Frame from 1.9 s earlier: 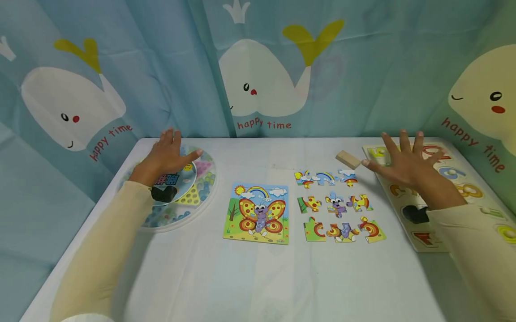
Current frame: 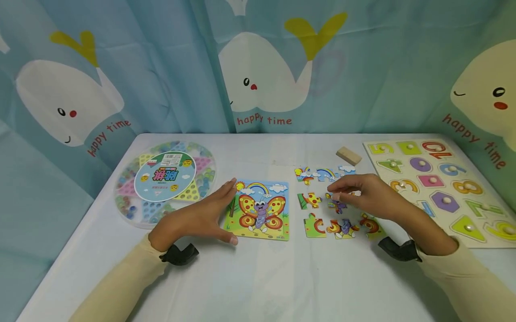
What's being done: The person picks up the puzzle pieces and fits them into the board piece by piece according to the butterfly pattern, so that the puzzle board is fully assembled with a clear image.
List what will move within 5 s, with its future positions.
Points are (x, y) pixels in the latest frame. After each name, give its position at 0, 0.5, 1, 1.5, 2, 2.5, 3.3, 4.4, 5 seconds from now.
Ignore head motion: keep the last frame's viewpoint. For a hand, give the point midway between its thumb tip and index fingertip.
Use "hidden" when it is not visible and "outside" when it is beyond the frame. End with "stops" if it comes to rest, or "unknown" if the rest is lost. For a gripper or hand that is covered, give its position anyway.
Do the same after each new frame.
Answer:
green corner puzzle piece with red wing: (314, 226) (314, 226) (314, 226) (313, 227) (314, 228) (316, 229) (311, 224) (272, 222) (255, 224)
right hand: (342, 194) (331, 215) (320, 222) (320, 224) (322, 229) (325, 227) (321, 215) (281, 209) (265, 212)

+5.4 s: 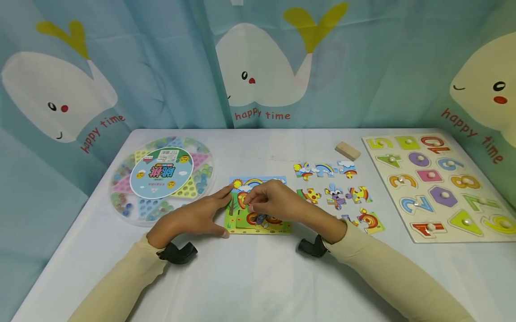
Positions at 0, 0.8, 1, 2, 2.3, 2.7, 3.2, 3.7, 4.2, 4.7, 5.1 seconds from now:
right hand: (258, 208) (249, 207) (248, 207) (250, 210) (249, 209) (249, 207) (264, 201) (289, 196) (314, 197) (334, 197) (346, 199)

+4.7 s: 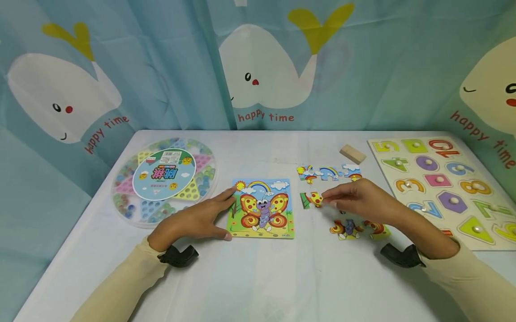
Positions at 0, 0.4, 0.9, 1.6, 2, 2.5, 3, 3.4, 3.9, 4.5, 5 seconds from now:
puzzle piece with purple butterfly belly: (347, 230) (347, 230) (347, 230) (347, 230) (345, 230) (345, 230) (344, 231) (341, 231) (339, 233) (330, 230) (320, 225)
right hand: (338, 201) (351, 204) (368, 212) (359, 223) (356, 225) (352, 231) (348, 231) (348, 232) (345, 229) (338, 226) (329, 221)

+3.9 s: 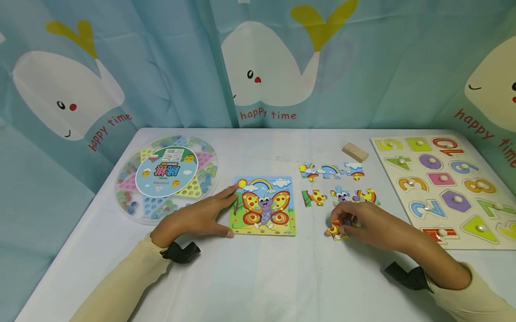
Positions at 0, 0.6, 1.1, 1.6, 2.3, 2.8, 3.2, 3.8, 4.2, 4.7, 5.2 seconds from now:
puzzle piece with purple butterfly belly: (340, 230) (332, 227) (322, 222) (306, 218) (276, 218) (265, 219) stops
right hand: (347, 227) (340, 224) (331, 219) (313, 216) (283, 217) (272, 218) (267, 219) stops

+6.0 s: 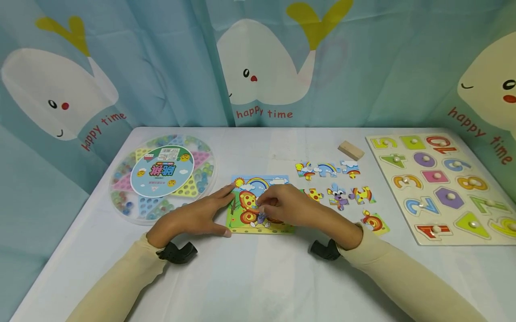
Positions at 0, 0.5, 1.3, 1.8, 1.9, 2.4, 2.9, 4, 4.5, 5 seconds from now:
right hand: (269, 208) (280, 205) (297, 203) (312, 201) (317, 202) (337, 204) (355, 207) (382, 211) (380, 220) (380, 223)

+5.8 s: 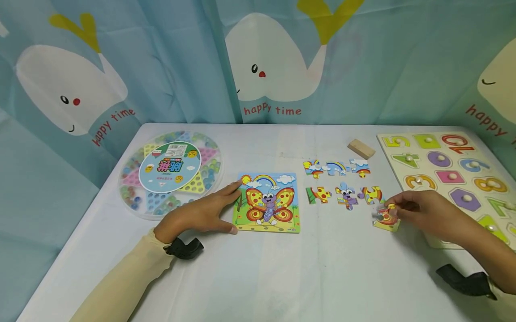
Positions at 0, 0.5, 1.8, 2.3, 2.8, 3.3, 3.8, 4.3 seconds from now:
corner puzzle piece with orange-red wing: (386, 217) (381, 212) (343, 210) (333, 210) (315, 210) (299, 210) (288, 212) (284, 214)
right hand: (400, 211) (398, 205) (358, 201) (344, 201) (327, 200) (311, 200) (300, 201) (294, 204)

